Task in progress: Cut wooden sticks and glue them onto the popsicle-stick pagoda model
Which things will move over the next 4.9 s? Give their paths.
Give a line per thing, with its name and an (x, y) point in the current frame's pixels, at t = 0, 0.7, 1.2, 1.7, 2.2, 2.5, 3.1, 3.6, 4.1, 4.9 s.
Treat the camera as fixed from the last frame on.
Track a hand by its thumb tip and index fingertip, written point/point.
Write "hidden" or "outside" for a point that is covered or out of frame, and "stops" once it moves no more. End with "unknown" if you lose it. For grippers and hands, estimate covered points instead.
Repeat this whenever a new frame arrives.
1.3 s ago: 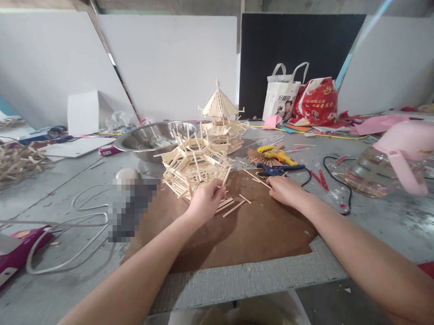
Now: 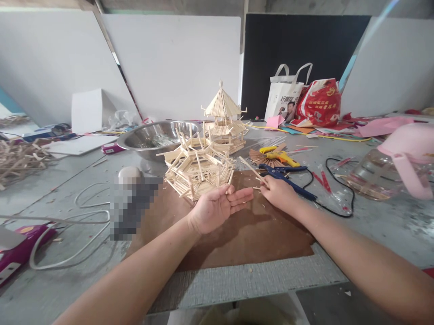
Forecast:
short wooden stick: (231, 180) (235, 182) (237, 184) (237, 184) (239, 185) stops
long wooden stick: (254, 172) (249, 179) (249, 178) (252, 173) stops
left hand: (230, 186)/(230, 196) (232, 190)/(234, 199) (234, 192)/(236, 201) (232, 192)/(233, 200) (234, 194)/(234, 202) stops
right hand: (263, 187)/(262, 187) (248, 201)/(249, 204) (246, 200)/(249, 205) (251, 202)/(245, 199) (248, 205)/(243, 199) (248, 203)/(247, 202) (249, 201)/(246, 203) (249, 204)/(247, 202) stops

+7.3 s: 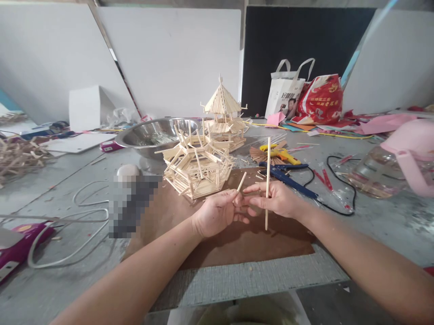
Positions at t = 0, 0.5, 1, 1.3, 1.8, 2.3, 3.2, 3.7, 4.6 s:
short wooden stick: (241, 182) (241, 182) (241, 182) (245, 190) (251, 211) (247, 211) hidden hidden hidden
long wooden stick: (268, 182) (267, 182) (268, 182) (270, 177) (264, 176) (254, 180) (258, 200) (260, 213) (257, 193)
left hand: (237, 192)/(239, 205) (238, 191)/(238, 203) (239, 192)/(240, 204) (251, 202)/(249, 213) (253, 217)/(247, 228) (248, 217)/(245, 224) (247, 217)/(251, 224) (248, 220)/(247, 233) (252, 214)/(244, 228)
right hand: (251, 203)/(241, 196) (247, 201)/(238, 199) (248, 198)/(240, 200) (252, 187)/(251, 189) (246, 205)/(250, 204) (246, 206)/(248, 207) (245, 214)/(247, 217) (244, 218)/(245, 218) (248, 215)/(247, 215)

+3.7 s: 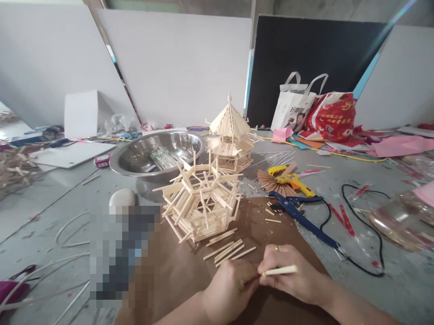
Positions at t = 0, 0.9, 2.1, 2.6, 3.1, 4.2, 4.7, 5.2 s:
blue ratchet cutter: (296, 208) (296, 208) (290, 203) (292, 201) (291, 197) (302, 189) (293, 210) (305, 207)
short wooden stick: hidden hidden (247, 238) (252, 251) (259, 253) (254, 252) (257, 263) (257, 251)
long wooden stick: (279, 271) (276, 243) (247, 209) (250, 218) (272, 225) (258, 223) (262, 227) (271, 220)
left hand: (265, 279)/(263, 292) (271, 272)/(258, 284) (254, 250)/(253, 255) (258, 255)/(257, 262) (261, 263)/(256, 272) (258, 260)/(258, 266) (263, 265)/(256, 283) (259, 261)/(260, 273)
right hand: (262, 282)/(263, 280) (268, 281)/(265, 275) (282, 218)/(281, 197) (303, 220)/(297, 194) (302, 210)/(298, 190) (308, 212)/(300, 206) (297, 231)/(291, 226) (296, 229)/(283, 212)

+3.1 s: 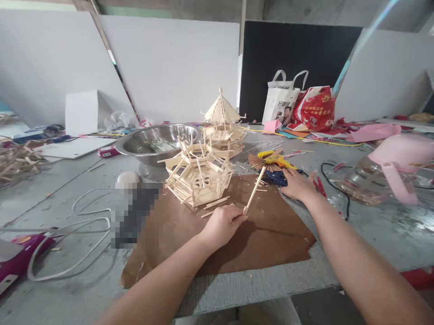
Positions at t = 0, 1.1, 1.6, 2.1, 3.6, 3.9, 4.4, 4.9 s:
blue ratchet cutter: (277, 178) (281, 163) (273, 179) (283, 177) (250, 201) (251, 200) (249, 199) (264, 199)
short wooden stick: (245, 211) (240, 209) (241, 215) (242, 206) hidden hidden hidden (236, 201)
long wooden stick: (255, 190) (243, 187) (245, 189) (253, 182) (260, 181) (260, 182) (254, 176) (251, 190)
left hand: (246, 217)/(243, 226) (242, 213)/(244, 220) (246, 215)/(241, 230) (243, 212)/(244, 222) (230, 209)/(232, 211) (229, 209)/(232, 212) (232, 207)/(232, 212) (233, 207)/(232, 213)
right hand: (285, 185)/(281, 169) (281, 174)/(278, 173) (272, 187)/(268, 185) (273, 187)/(264, 178) (260, 207)/(253, 197) (264, 208)/(253, 196) (249, 208)/(254, 199) (257, 190)/(270, 210)

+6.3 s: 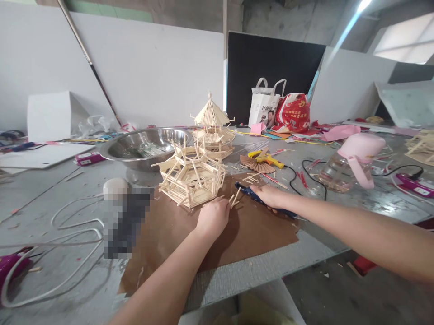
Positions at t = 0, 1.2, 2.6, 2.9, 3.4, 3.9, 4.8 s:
blue ratchet cutter: (258, 196) (271, 176) (270, 184) stops
long wooden stick: hidden hidden hidden hidden hidden (246, 176) (238, 198)
short wooden stick piece: (235, 198) (250, 210) (237, 211) (241, 203) stops
left hand: (229, 204)/(227, 211) (232, 209)/(229, 215) (230, 208)/(229, 211) (228, 208)/(228, 212) (234, 207)/(234, 208) (234, 204)/(234, 207) (237, 208)/(238, 212)
right hand: (251, 185)/(261, 205) (261, 175)/(260, 178) (246, 209)/(246, 210) (245, 171)/(243, 173) (241, 172)/(241, 170) (250, 161)/(246, 159) (242, 191)/(238, 188)

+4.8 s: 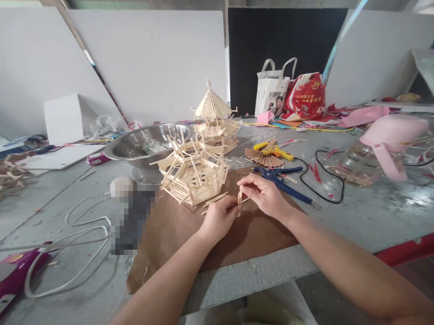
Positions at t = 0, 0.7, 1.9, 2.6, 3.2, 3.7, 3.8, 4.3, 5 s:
blue ratchet cutter: (279, 180) (279, 180) (277, 186) (260, 205) (259, 206) (276, 201) (276, 201) (272, 191) (262, 187)
short wooden stick: (239, 205) (237, 206) hidden hidden hidden (236, 198) stops
long wooden stick: (240, 197) (239, 196) (239, 193) (242, 193) (245, 192) (254, 198) (254, 198) (244, 188) (242, 189)
right hand: (243, 189)/(239, 187) (248, 188)/(243, 170) (289, 198)/(284, 183) (278, 219)/(270, 200) (278, 218)/(272, 202) (273, 205)/(284, 213) (274, 195)/(282, 205) (261, 177)/(269, 194) (261, 178)/(270, 193)

